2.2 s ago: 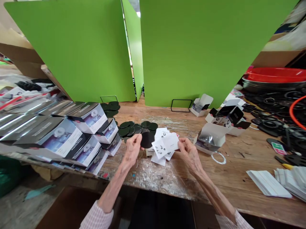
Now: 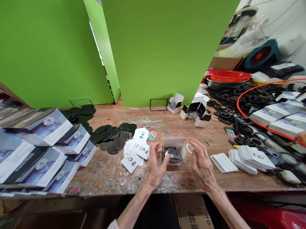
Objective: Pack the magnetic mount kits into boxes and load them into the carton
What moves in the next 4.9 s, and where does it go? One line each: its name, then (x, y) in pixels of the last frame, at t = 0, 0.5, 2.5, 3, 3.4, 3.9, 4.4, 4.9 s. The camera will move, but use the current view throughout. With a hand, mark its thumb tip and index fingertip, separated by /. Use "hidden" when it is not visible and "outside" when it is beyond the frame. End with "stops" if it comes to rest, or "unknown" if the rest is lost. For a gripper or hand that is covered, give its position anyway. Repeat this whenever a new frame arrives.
small black-and-white kit box: (173, 151) (173, 155) (91, 158) stops
small black-and-white kit box: hidden (116, 102) (102, 118) (143, 114) (174, 111) stops
small black-and-white kit box: hidden hidden (91, 104) (91, 104) (101, 108) (154, 123) (174, 136) (174, 136)
white instruction leaflet: (131, 162) (131, 162) (131, 162) (131, 162) (131, 162) (131, 162) (134, 162) (153, 167)
left hand: (168, 154)/(162, 142) (167, 155)/(168, 145) (111, 166)/(114, 162) (114, 166)/(122, 166) (129, 170)/(125, 159) (129, 167)/(122, 154) (124, 161)/(123, 164) (121, 143)/(123, 139)
right hand: (187, 151)/(181, 142) (180, 160)/(177, 150) (105, 111)/(103, 111) unknown

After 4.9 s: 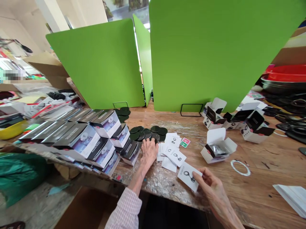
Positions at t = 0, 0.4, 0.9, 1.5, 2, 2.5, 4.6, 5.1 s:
small black-and-white kit box: (218, 147) (218, 147) (222, 145) (216, 169) (217, 169) (219, 173) (132, 146) (128, 140)
black round disc: (150, 142) (178, 156) (265, 172) (216, 175) hidden hidden hidden hidden
white instruction leaflet: (190, 176) (188, 164) (295, 182) hidden hidden hidden hidden hidden
left hand: (157, 144)/(158, 140) (178, 150)/(179, 154) (217, 149)/(215, 145) (213, 169)/(212, 166) (213, 173)/(211, 167) (214, 178)/(205, 161) (130, 151)/(129, 144) (163, 171)/(166, 168)
right hand: (193, 172)/(196, 178) (189, 158)/(187, 157) (282, 178)/(276, 175) (228, 172)/(214, 169) (225, 173)/(215, 168) (250, 181)/(242, 164) unknown

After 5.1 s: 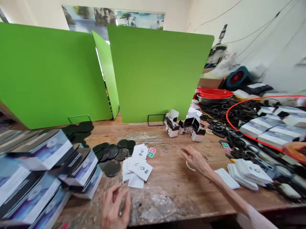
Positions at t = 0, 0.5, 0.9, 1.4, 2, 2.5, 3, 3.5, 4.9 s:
small black-and-white kit box: (172, 128) (176, 139) (179, 152) (179, 152) (179, 152) (179, 152) (179, 152) (179, 152) (171, 169)
black round disc: (112, 168) (112, 168) (112, 170) (112, 170) (123, 178) (126, 170) (133, 168) (144, 161) hidden
white instruction leaflet: (144, 170) (144, 170) (144, 170) (141, 173) (147, 172) (148, 162) (145, 164) (155, 158) hidden
left hand: (125, 197)/(128, 192) (124, 192)/(126, 186) (118, 170)/(117, 162) (112, 165)/(115, 165) (126, 180)/(123, 171) (121, 162)/(119, 167) (126, 162)/(122, 168) (123, 155)/(122, 157) (168, 173)/(165, 163)
right hand: (184, 153)/(180, 151) (178, 139)/(178, 141) (153, 172)/(151, 168) (147, 172)/(147, 172) (152, 164)/(150, 166) (152, 157)/(152, 159) (138, 165)/(141, 161) (149, 160)/(152, 156) (187, 169)/(182, 165)

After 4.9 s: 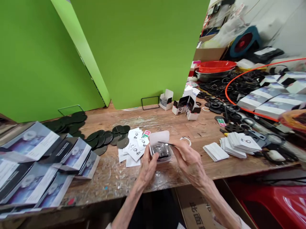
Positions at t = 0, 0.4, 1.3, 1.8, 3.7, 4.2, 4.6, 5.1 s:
small black-and-white kit box: (160, 148) (161, 148) (166, 152) (163, 156) (65, 188) stops
small black-and-white kit box: (180, 107) (180, 107) (180, 107) (180, 107) (180, 107) (176, 108) (170, 129) (168, 137)
left hand: (157, 152)/(156, 143) (155, 154)/(157, 146) (158, 157)/(156, 146) (160, 167)/(159, 154) (91, 194)/(85, 191) unknown
right hand: (174, 147)/(169, 144) (167, 145)/(158, 141) (170, 151)/(170, 141) (170, 164)/(164, 152) (173, 161)/(168, 154) (170, 104)/(173, 103) (176, 130)/(178, 131) (151, 150)/(141, 142)

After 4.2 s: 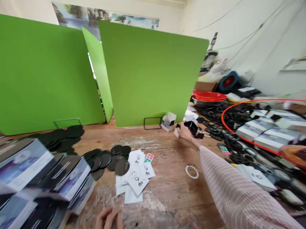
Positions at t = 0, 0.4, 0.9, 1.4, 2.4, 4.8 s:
small black-and-white kit box: (182, 130) (178, 155) (180, 164) (180, 164) (177, 182) outside
dark round disc: (122, 167) (122, 167) (120, 167) (121, 169) (174, 182) hidden
white instruction leaflet: (138, 181) (138, 181) (138, 181) (147, 168) hidden hidden
right hand: (176, 126)/(178, 125) (187, 157)/(188, 157) (158, 179)/(146, 167) (153, 169)/(150, 164) (185, 180)/(173, 172) unknown

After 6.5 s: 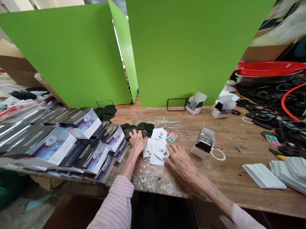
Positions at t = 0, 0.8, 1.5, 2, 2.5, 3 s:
small black-and-white kit box: (204, 143) (204, 143) (209, 138) (196, 159) (195, 157) (198, 159)
black round disc: (137, 137) (144, 142) (246, 159) (197, 161) hidden hidden
white instruction leaflet: (163, 152) (164, 152) (266, 165) hidden hidden hidden
left hand: (145, 137)/(142, 134) (141, 138)/(142, 137) (214, 149)/(198, 138) (190, 160)/(187, 148) (185, 159)/(186, 146) (190, 163)/(190, 154)
right hand: (169, 156)/(166, 151) (171, 148)/(172, 150) (260, 166)/(260, 163) (205, 155)/(195, 153) (197, 159)/(193, 151) (208, 162)/(203, 150)

